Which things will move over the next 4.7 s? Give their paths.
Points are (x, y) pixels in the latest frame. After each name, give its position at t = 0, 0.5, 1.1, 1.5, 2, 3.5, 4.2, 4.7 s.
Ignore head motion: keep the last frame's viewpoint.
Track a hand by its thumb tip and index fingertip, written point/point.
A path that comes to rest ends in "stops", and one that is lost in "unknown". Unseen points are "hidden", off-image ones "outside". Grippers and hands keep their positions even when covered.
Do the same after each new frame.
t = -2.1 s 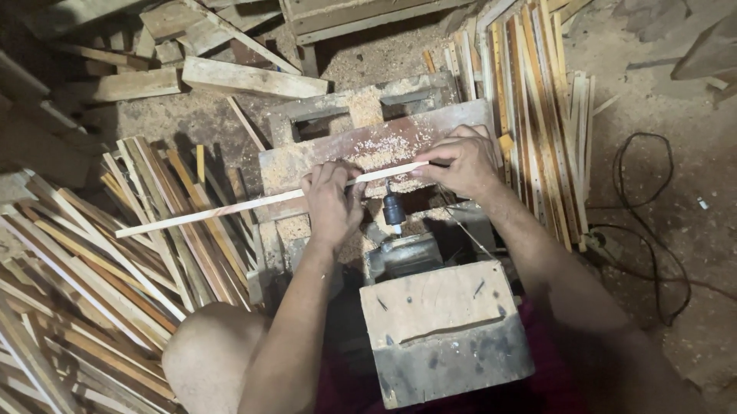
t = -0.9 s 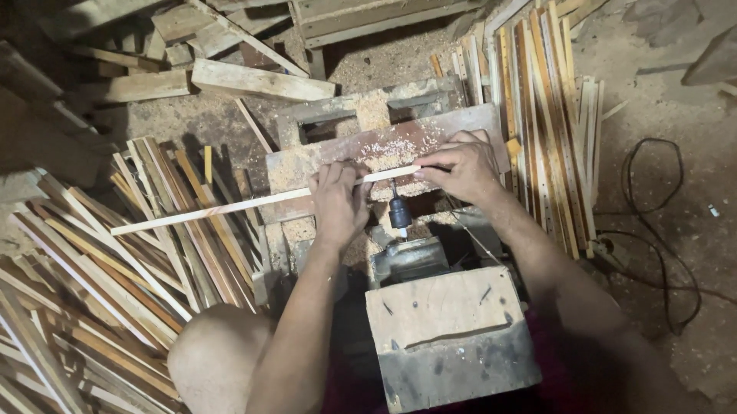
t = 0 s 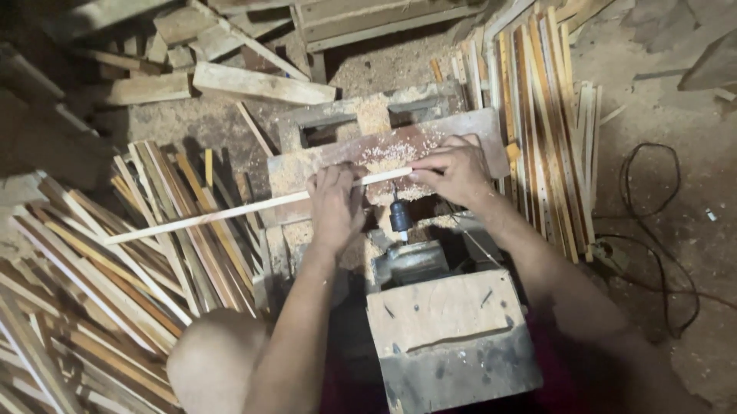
pale cream wooden strip: (259, 206) (256, 211) (258, 219) (265, 209) (287, 180) hidden hidden hidden
left hand: (361, 188)/(361, 174) (367, 190)/(363, 182) (367, 200)/(364, 193) (315, 203)/(305, 186) (371, 212)/(369, 178) (368, 226)/(349, 181) (237, 294)/(222, 294) (236, 282)/(211, 288)
right hand: (413, 179)/(414, 168) (408, 187)/(408, 175) (410, 199)/(412, 188) (418, 170)/(419, 159) (459, 203)/(457, 180) (443, 211)/(442, 166) (212, 306)/(207, 277) (223, 296)/(225, 276)

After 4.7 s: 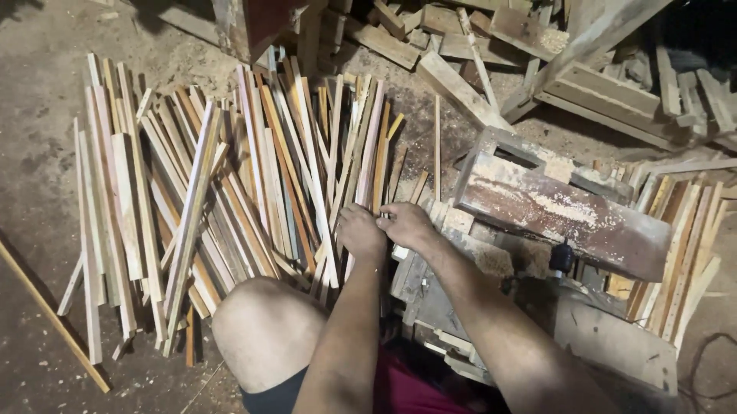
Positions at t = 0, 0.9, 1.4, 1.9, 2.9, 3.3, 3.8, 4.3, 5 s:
orange-pink wooden strip: (367, 170) (546, 123) (591, 158) (661, 241) outside outside stops
left hand: (374, 221)/(354, 212) (467, 165)/(469, 158) (492, 156)/(486, 136) (505, 189)/(500, 175) (555, 222)/(565, 215) (566, 226)/(573, 222) (562, 225)/(569, 226) (563, 230)/(569, 228) (564, 231)/(574, 227)
right hand: (378, 223)/(381, 210) (527, 129)/(520, 122) (580, 179)/(573, 169) (624, 244)/(629, 232) (585, 243)/(600, 235) (594, 246)/(608, 238) stops

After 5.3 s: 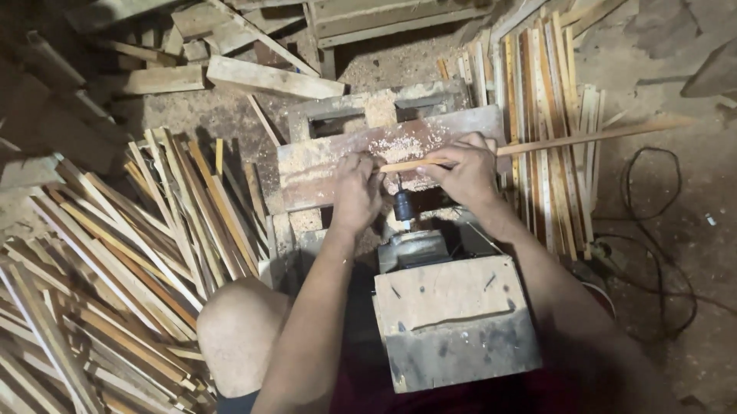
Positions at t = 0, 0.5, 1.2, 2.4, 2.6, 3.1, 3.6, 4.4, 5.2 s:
orange-pink wooden strip: (527, 147) (524, 150) (521, 151) (511, 150) (511, 151) (507, 154) (500, 155) (494, 154) (481, 150)
left hand: (377, 176)/(381, 164) (374, 178)/(378, 172) (376, 183)/(378, 176) (362, 176)/(364, 170) (360, 177)/(363, 171) (362, 181)/(365, 177) (360, 192)/(375, 166) (368, 178)/(367, 176) (353, 178)/(352, 169)
right hand: (419, 173)/(428, 160) (415, 174)/(426, 160) (416, 179)/(426, 165) (435, 170)/(444, 157) (434, 169)/(443, 157) (432, 177)/(444, 162) (432, 174)/(442, 162) (416, 177)/(428, 164) (430, 170)/(441, 154)

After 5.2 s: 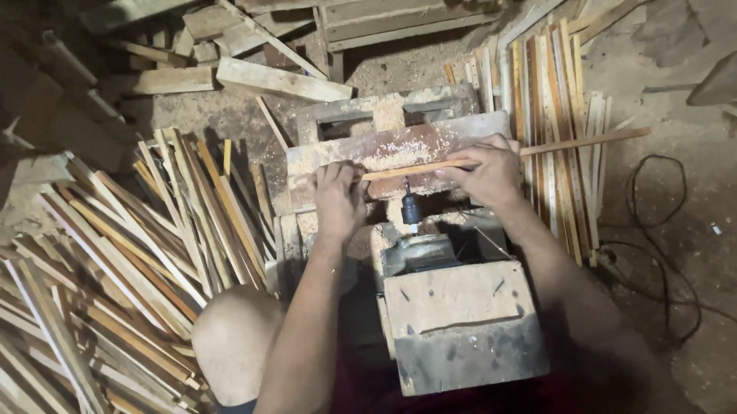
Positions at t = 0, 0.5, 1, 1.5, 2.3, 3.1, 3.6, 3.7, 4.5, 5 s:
orange-pink wooden strip: (489, 158) (488, 163) (490, 169) (475, 163) (474, 170) (462, 164) (461, 169) (461, 171) (447, 166) (447, 171)
left hand: (362, 183)/(361, 173) (362, 187)/(360, 180) (357, 207)/(361, 187) (378, 183)/(379, 172) (380, 191)/(377, 186) (377, 181)/(372, 173) (376, 186)/(373, 181) (377, 190)/(373, 184) (381, 180)/(377, 171) (382, 185)/(376, 182)
right hand: (438, 176)/(449, 160) (438, 180)/(449, 166) (440, 184)/(450, 172) (424, 179)/(434, 167) (425, 187)/(435, 176) (442, 178)/(454, 162) (441, 183)/(453, 169) (443, 184)/(453, 170) (427, 179)/(437, 167) (425, 183)/(437, 169)

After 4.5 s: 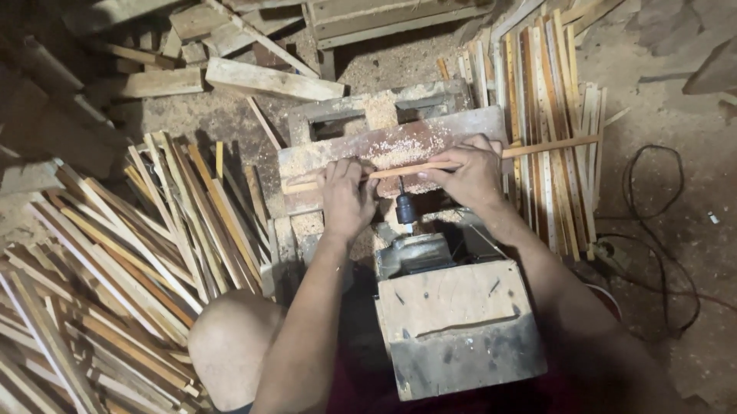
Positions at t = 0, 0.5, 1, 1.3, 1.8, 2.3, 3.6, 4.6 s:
orange-pink wooden strip: (440, 164) (440, 169) (438, 163) (424, 167) (424, 170) (425, 177) (408, 175) (393, 174)
right hand: (420, 178)/(430, 165) (418, 182)/(430, 168) (422, 180)/(430, 164) (431, 175)/(440, 159) (429, 178)/(440, 164) (431, 185)/(440, 172) (430, 182)/(441, 167) (436, 178)/(446, 161)

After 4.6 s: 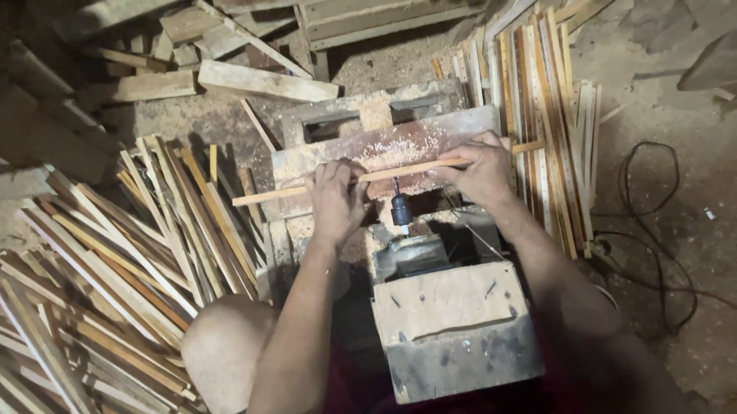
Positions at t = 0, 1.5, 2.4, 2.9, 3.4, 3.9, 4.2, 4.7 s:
orange-pink wooden strip: (389, 174) (375, 177) (375, 187) (362, 177) (362, 182) (362, 185) (350, 178) (346, 183)

